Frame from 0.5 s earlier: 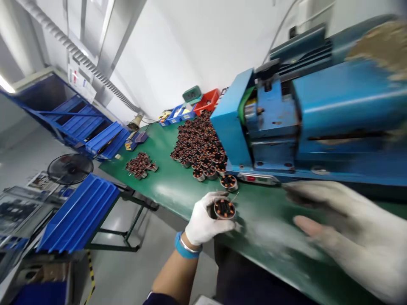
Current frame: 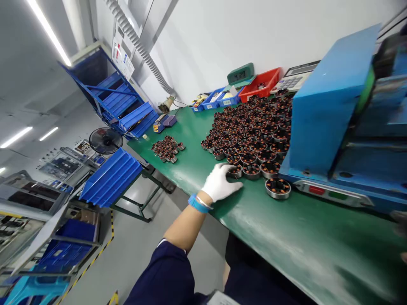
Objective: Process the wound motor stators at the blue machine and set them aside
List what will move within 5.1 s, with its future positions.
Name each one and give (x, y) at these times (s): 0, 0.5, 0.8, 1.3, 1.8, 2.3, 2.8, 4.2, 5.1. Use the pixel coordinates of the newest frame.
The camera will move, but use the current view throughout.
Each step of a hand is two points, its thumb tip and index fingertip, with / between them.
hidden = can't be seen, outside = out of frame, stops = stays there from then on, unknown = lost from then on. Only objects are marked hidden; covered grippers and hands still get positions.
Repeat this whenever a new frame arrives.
copper-wound motor stator: (234, 172) (343, 228) outside outside outside outside outside outside outside
left hand: (241, 185)/(233, 167) (365, 265)/(325, 230) outside outside outside outside outside unknown

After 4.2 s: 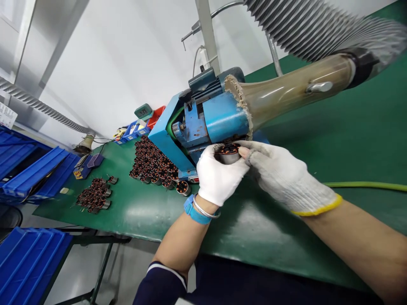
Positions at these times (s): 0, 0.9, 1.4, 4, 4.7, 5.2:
copper-wound motor stator: (228, 153) (226, 171) (226, 158) hidden hidden hidden
copper-wound motor stator: (183, 187) (183, 187) (183, 187) (183, 187) (218, 192) (227, 167)
left hand: (249, 152)/(232, 147) (248, 174)/(223, 160) (247, 159)/(224, 151) (171, 202)/(161, 187) (229, 203)/(222, 202) (244, 176)/(222, 161)
right hand: (232, 150)/(232, 145) (232, 161)/(236, 157) (226, 153)/(222, 149) unknown

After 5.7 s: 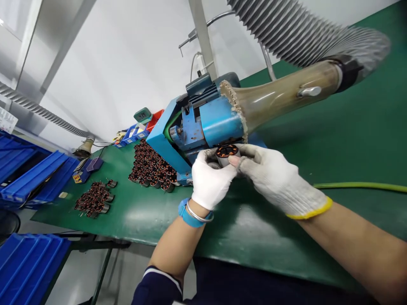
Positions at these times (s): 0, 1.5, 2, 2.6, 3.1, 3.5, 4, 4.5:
copper-wound motor stator: (227, 154) (224, 163) (224, 155) (227, 160) (229, 177) (223, 176) (225, 159) (230, 161)
left hand: (241, 160)/(223, 153) (243, 169)/(223, 157) (249, 159)/(227, 150) (246, 165)/(228, 152) (248, 184)/(224, 167) (243, 179)/(217, 164) (242, 162)/(226, 151) (247, 170)/(229, 154)
right hand: (223, 158)/(223, 150) (224, 165)/(224, 155) (224, 155)/(221, 146) (225, 161)/(229, 150) (228, 171)/(227, 165) (234, 161)/(236, 159) (229, 155)/(225, 151) (235, 157)/(228, 153)

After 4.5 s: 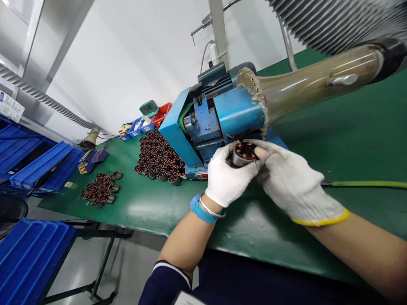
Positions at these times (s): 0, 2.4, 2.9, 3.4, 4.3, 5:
copper-wound motor stator: (244, 154) (140, 176) hidden hidden hidden hidden
copper-wound motor stator: hidden hidden (140, 182) (215, 220) (236, 196) (244, 174)
left hand: (263, 163)/(244, 147) (145, 177)/(136, 175) (142, 177)/(139, 177) (209, 196)/(203, 197) (261, 214)/(243, 180) (276, 183)/(244, 162)

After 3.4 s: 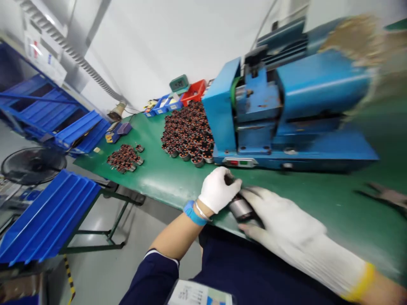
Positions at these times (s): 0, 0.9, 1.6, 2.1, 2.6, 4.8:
copper-wound motor stator: (240, 207) (282, 186) (302, 164) (309, 132) (310, 132) (295, 160)
left hand: (237, 183)/(230, 183) (317, 210)/(295, 171) (353, 180)/(303, 151) (350, 143)/(303, 125) (338, 143)/(302, 123) (324, 173)/(291, 144)
right hand: (238, 210)/(238, 194) (301, 175)/(289, 171) (325, 154)/(316, 147) (292, 137)/(309, 122) (297, 131)/(315, 121) unknown

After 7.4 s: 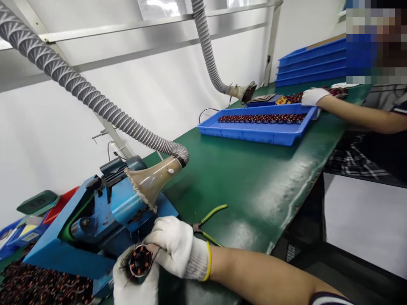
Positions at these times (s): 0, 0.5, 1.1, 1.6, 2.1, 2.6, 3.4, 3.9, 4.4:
copper-wound motor stator: (139, 262) (139, 256) (142, 246) (142, 235) (142, 232) (145, 236) outside hidden hidden
left hand: (149, 252)/(133, 251) (150, 255)/(134, 244) (154, 240)/(138, 235) (152, 229)/(142, 225) (154, 226)/(145, 225) (156, 232)/(147, 229) outside/(122, 298) outside outside
right hand: (144, 252)/(144, 254) (142, 263)/(143, 241) (137, 247)/(138, 231) (140, 232)/(139, 226) (142, 231)/(142, 222) (143, 234)/(144, 224) (140, 292)/(141, 275) unknown

